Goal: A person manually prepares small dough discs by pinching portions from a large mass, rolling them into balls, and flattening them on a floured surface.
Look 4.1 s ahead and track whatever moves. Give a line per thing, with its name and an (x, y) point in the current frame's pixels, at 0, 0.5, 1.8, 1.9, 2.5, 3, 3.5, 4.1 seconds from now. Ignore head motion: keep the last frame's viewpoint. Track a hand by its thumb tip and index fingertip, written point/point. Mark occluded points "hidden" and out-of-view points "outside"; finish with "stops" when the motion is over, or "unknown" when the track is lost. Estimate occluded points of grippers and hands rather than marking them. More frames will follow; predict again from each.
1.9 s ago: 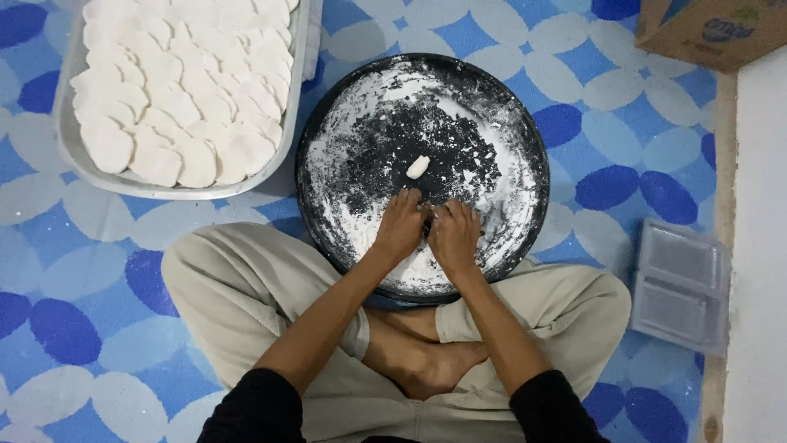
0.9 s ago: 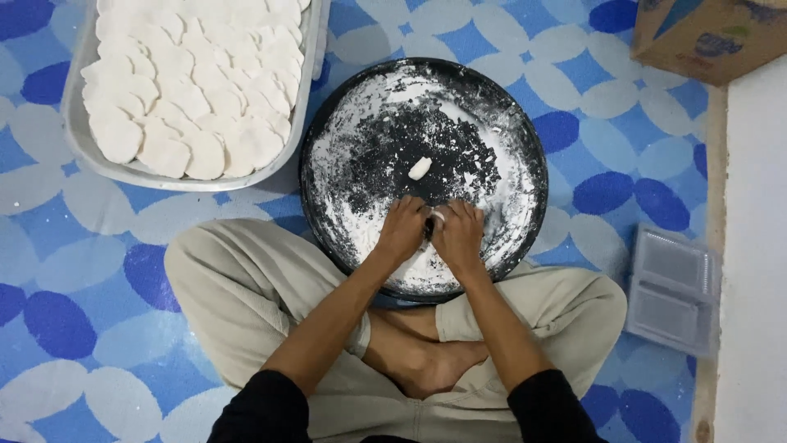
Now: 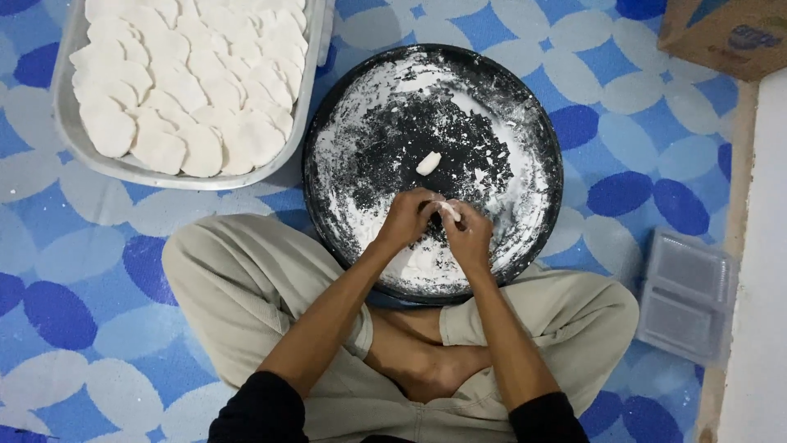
left hand: (438, 204)/(441, 202) (438, 204)/(443, 192) (440, 186)/(437, 169) (438, 185)/(435, 163) (423, 226)/(434, 206) (425, 226)/(433, 214) (422, 226)/(437, 199) (425, 221)/(433, 200)
right hand: (448, 208)/(445, 205) (450, 208)/(451, 204) (462, 209)/(459, 201) (459, 211)/(458, 203) (446, 217)/(451, 209) (442, 212)/(445, 216) (444, 231)/(442, 217) (435, 218)/(454, 207)

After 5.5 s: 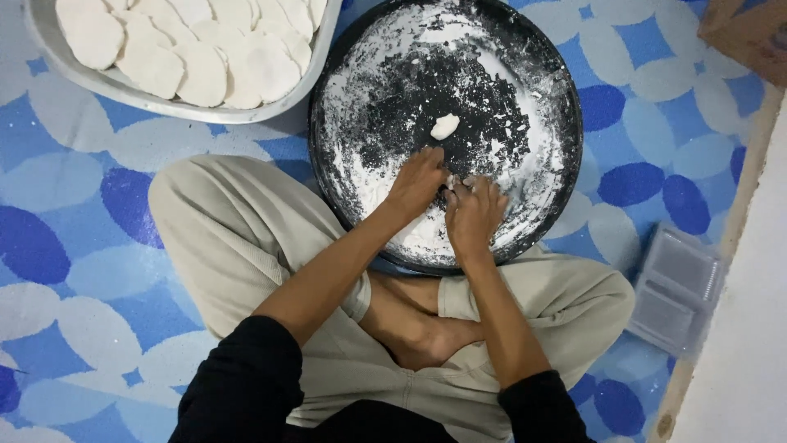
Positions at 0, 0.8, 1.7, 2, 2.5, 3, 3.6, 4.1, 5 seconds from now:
left hand: (435, 180)/(441, 181) (441, 181)/(448, 179) (448, 183)/(456, 173) (449, 192)/(458, 165) (435, 193)/(457, 153) (431, 187)/(457, 158) (446, 182)/(451, 175) (439, 187)/(452, 186) (448, 186)/(458, 179)
right hand: (451, 189)/(453, 190) (460, 187)/(460, 184) (452, 187)/(455, 188) (452, 189)/(460, 178) (451, 191)/(452, 180) (456, 186)/(454, 185) (450, 195)/(456, 188) (461, 190)/(462, 187) (468, 190)/(473, 172)

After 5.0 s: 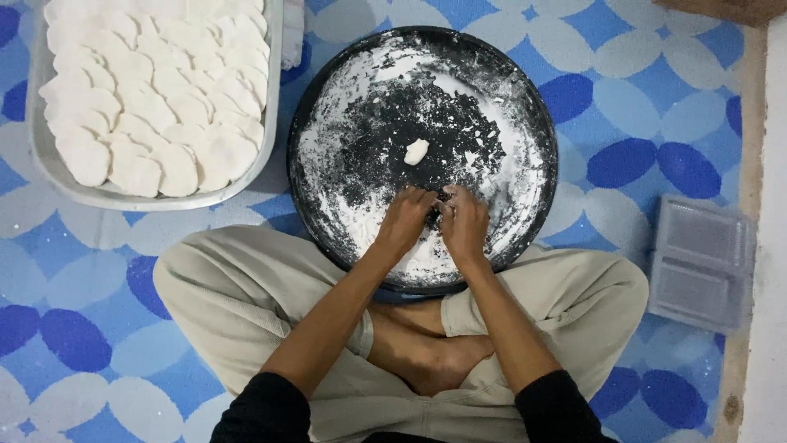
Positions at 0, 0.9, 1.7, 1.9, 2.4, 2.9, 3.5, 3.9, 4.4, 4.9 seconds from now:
small white dough piece: (441, 201) (436, 201) (432, 205) (429, 203) (431, 203) (437, 206) (431, 201) (422, 195) stops
left hand: (427, 206)/(434, 197) (425, 210)/(429, 200) (429, 205)/(428, 205) (422, 205)/(425, 180) (426, 207)/(424, 193) (433, 206)/(429, 204) (422, 201)/(427, 175) (416, 198)/(419, 192) (412, 207)/(419, 198) (419, 211)/(419, 199)
right hand: (446, 205)/(445, 188) (439, 197)/(440, 199) (433, 213)/(437, 199) (429, 204)/(435, 199) (438, 199)/(435, 203) (446, 218)/(434, 210) (432, 209)/(436, 194) (424, 203)/(423, 201) (427, 208)/(429, 202) (433, 199)/(430, 199)

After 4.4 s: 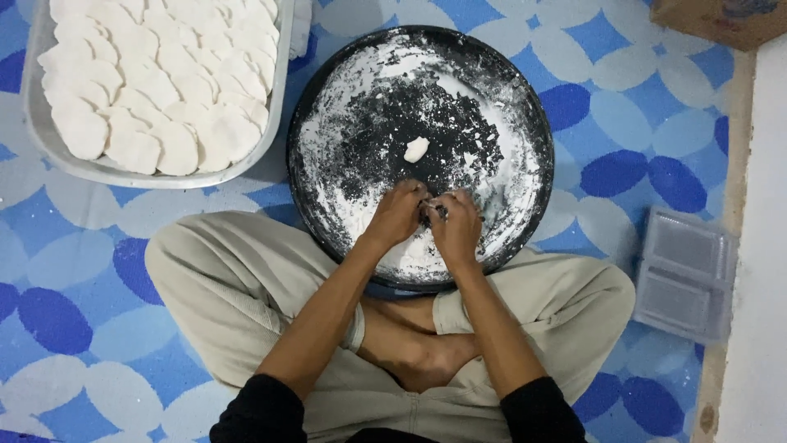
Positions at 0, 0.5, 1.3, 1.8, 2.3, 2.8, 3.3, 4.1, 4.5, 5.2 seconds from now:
right hand: (433, 210)/(435, 203) (439, 201)/(436, 200) (440, 207)/(436, 201) (455, 205)/(449, 198) (431, 205)/(436, 196) (438, 203)/(434, 201) (434, 204)/(432, 205) (440, 204)/(442, 199) (439, 200)/(441, 200) (431, 191)/(436, 199)

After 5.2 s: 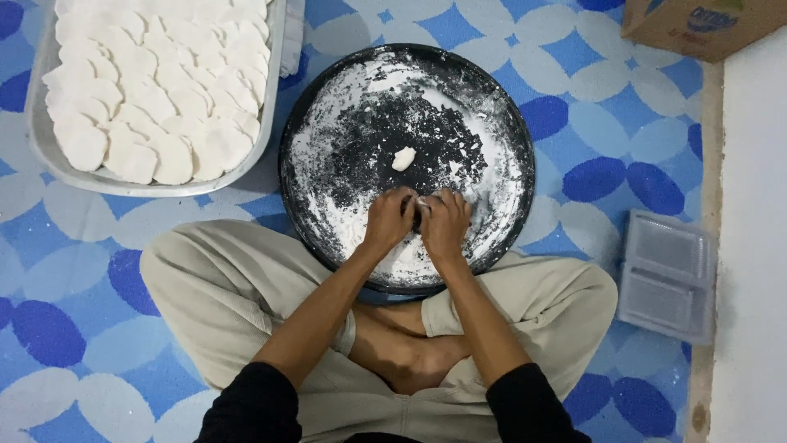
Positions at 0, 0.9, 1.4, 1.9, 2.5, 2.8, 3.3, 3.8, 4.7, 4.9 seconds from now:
left hand: (413, 202)/(415, 201) (420, 216)/(419, 202) (422, 202)/(419, 189) (418, 205)/(415, 201) (412, 212)/(415, 206) (413, 210)/(424, 195) (424, 216)/(423, 207) (424, 198)/(418, 196) (425, 190)/(429, 195) (424, 192)/(427, 200)
right hand: (421, 197)/(427, 206) (425, 205)/(444, 188) (424, 211)/(427, 195) (421, 200)/(427, 206) (424, 202)/(428, 209) (429, 207)/(430, 199) (434, 211)/(447, 197) (439, 207)/(433, 189) (418, 206)/(429, 185) (424, 201)/(426, 191)

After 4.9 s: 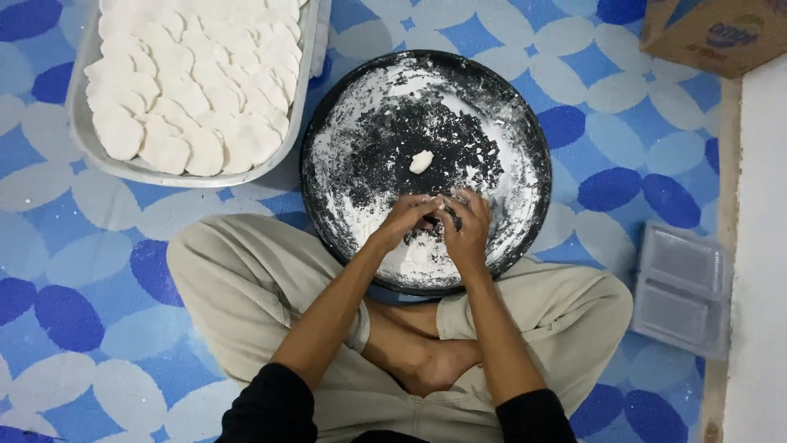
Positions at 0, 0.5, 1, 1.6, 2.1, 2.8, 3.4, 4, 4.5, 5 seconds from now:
small white dough piece: (440, 202) (438, 216) (451, 207) (441, 216) (433, 223) (433, 209) stops
left hand: (440, 200)/(443, 209) (434, 219)/(435, 231) (426, 212)/(431, 202) (414, 201)/(419, 196) (417, 206)/(423, 200) (426, 221)/(429, 205) (424, 224)/(427, 206) (423, 228)/(431, 213) stops
right hand: (441, 209)/(443, 199) (438, 219)/(439, 211) (448, 211)/(458, 188) (428, 275)/(420, 262) (440, 227)/(439, 214) (438, 205)/(441, 201) (437, 206)/(439, 204) (446, 211)/(459, 197) (443, 217)/(442, 206) (440, 211)/(441, 205)

